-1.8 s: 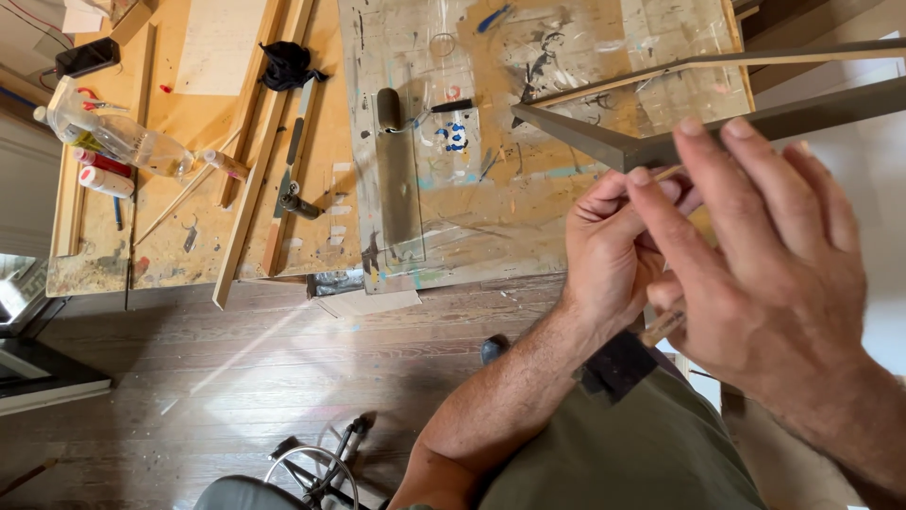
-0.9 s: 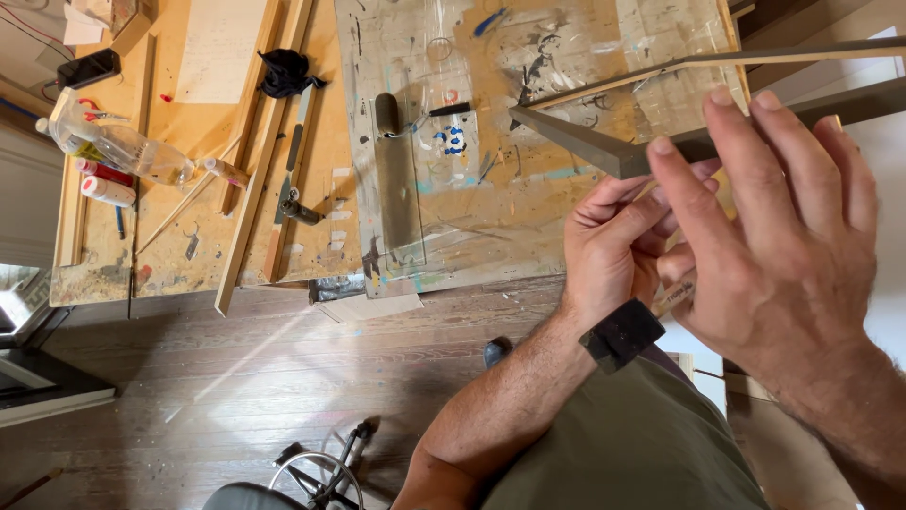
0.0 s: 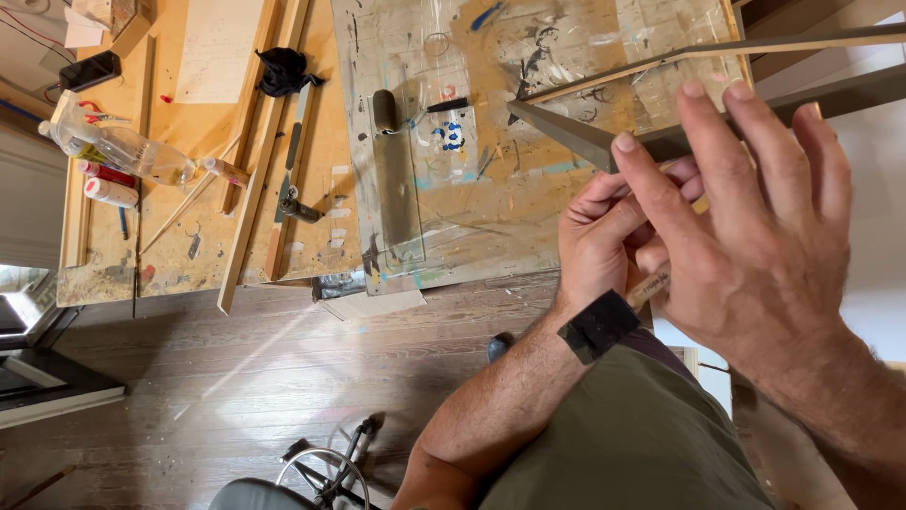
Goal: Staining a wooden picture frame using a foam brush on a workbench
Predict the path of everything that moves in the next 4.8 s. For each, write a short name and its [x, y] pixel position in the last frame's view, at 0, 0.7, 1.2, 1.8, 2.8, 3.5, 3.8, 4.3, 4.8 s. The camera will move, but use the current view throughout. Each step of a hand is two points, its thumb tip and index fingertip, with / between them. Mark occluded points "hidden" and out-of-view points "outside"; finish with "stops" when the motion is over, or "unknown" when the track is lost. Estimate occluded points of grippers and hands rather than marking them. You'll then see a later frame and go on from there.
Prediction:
dark-stained wooden picture frame: [743, 91] [748, 91] [708, 196] [613, 148] stops
black foam brush with wooden handle: [627, 305] [653, 361] [710, 289] [741, 250] [519, 248] [492, 270] [506, 275] [482, 259] [431, 179]
small dark flip-cap paint bottle: [300, 211] [300, 211] [300, 211] [300, 211] [283, 202] [357, 180] [366, 188] [351, 197] [326, 219]
left hand: [652, 189]/[664, 171] [662, 198]/[654, 190] [594, 374]/[603, 329] [511, 329]/[515, 307] [312, 231]/[283, 211] [364, 195]/[369, 195] [366, 200]/[369, 204] [368, 221]/[360, 196] [346, 232]/[329, 216]
right hand: [648, 185]/[615, 140] [648, 244]/[634, 192] [802, 392]/[767, 366] [688, 268]/[675, 254] [490, 251]/[479, 259] [462, 263]/[451, 271] [476, 264]/[464, 270] [461, 260]/[461, 255] [438, 186]/[443, 170]

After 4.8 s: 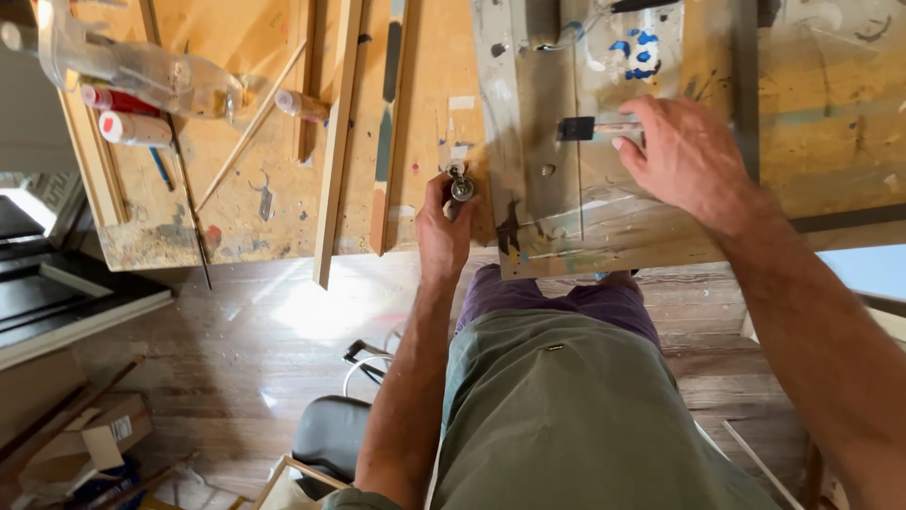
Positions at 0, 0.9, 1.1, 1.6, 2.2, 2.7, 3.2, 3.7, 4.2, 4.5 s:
dark-stained wooden picture frame: [849, 85] [849, 85] [849, 85] [849, 85] [849, 85] outside outside outside outside outside
left hand: [479, 201]/[453, 178] [445, 231]/[445, 229] [454, 241]/[455, 241] [606, 279]/[601, 273] [802, 324]/[810, 290] outside outside outside outside outside
right hand: [622, 146]/[628, 118] [577, 198]/[561, 180] [583, 204]/[570, 182] [795, 251]/[798, 196] [877, 243]/[878, 165] outside outside outside outside outside

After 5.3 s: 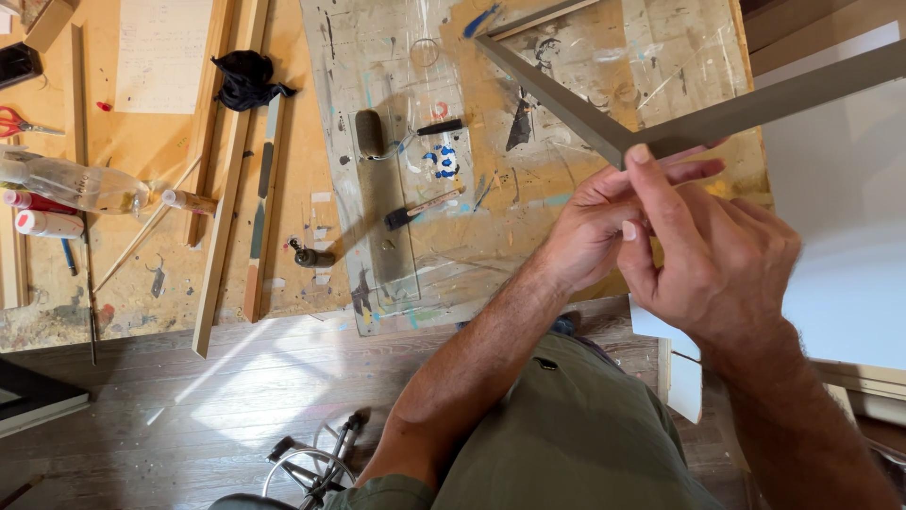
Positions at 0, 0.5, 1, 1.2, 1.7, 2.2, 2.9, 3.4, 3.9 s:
dark-stained wooden picture frame: [697, 60] [696, 63] [693, 59] [693, 60] [693, 60] [696, 60] [690, 67] [692, 70] [680, 111]
left hand: [662, 217]/[705, 166] [666, 214]/[699, 169] [656, 215]/[680, 162] [660, 213]/[693, 160] [655, 218]/[672, 170] [669, 212]/[703, 174] [667, 208]/[700, 175] [670, 224]/[694, 178] [639, 292]/[633, 222]
right hand: [647, 210]/[637, 148] [648, 206]/[651, 150] [656, 199]/[667, 134] [640, 199]/[637, 145] [648, 191]/[659, 132] [642, 226]/[646, 170] [638, 234]/[647, 181] [617, 275]/[604, 240] [905, 360]/[855, 310]

